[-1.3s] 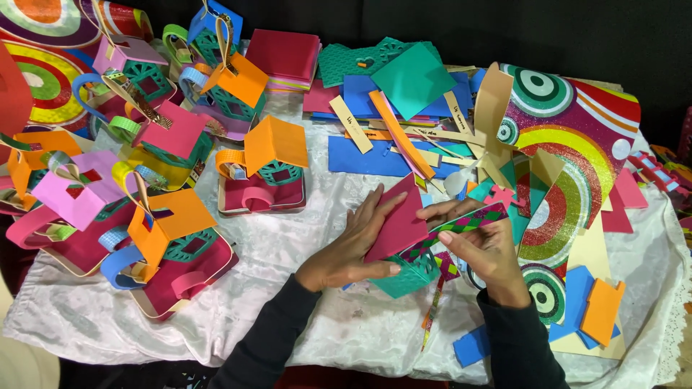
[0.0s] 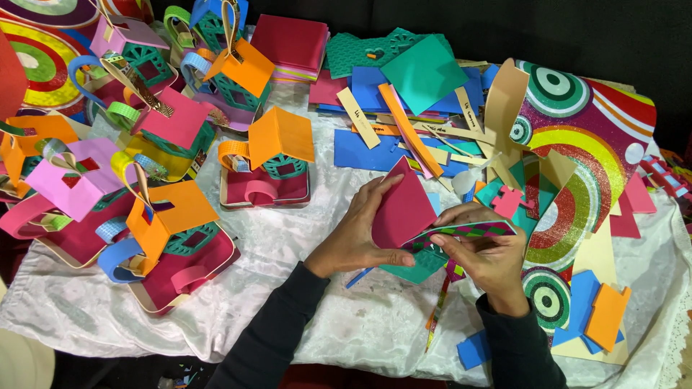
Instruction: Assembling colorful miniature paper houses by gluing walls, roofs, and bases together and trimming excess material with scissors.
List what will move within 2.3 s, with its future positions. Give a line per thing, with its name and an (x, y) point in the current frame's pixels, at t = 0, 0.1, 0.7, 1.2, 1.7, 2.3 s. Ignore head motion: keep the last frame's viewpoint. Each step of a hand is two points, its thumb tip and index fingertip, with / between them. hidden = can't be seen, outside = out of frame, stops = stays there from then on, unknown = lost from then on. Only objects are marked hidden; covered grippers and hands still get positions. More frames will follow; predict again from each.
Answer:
green and purple patterned strip: (468, 229) (468, 229) (468, 226) (467, 227) (450, 229) (439, 235)
left hand: (419, 268)/(403, 174) (420, 267)/(404, 176) (419, 266)/(403, 179) (418, 265)/(404, 182) (416, 279)/(409, 187) (414, 272)/(390, 194)
right hand: (433, 235)/(450, 230) (433, 236)/(449, 229) (432, 237)/(446, 230) (432, 238)/(445, 232) (452, 228)/(455, 239) (446, 239)/(452, 250)

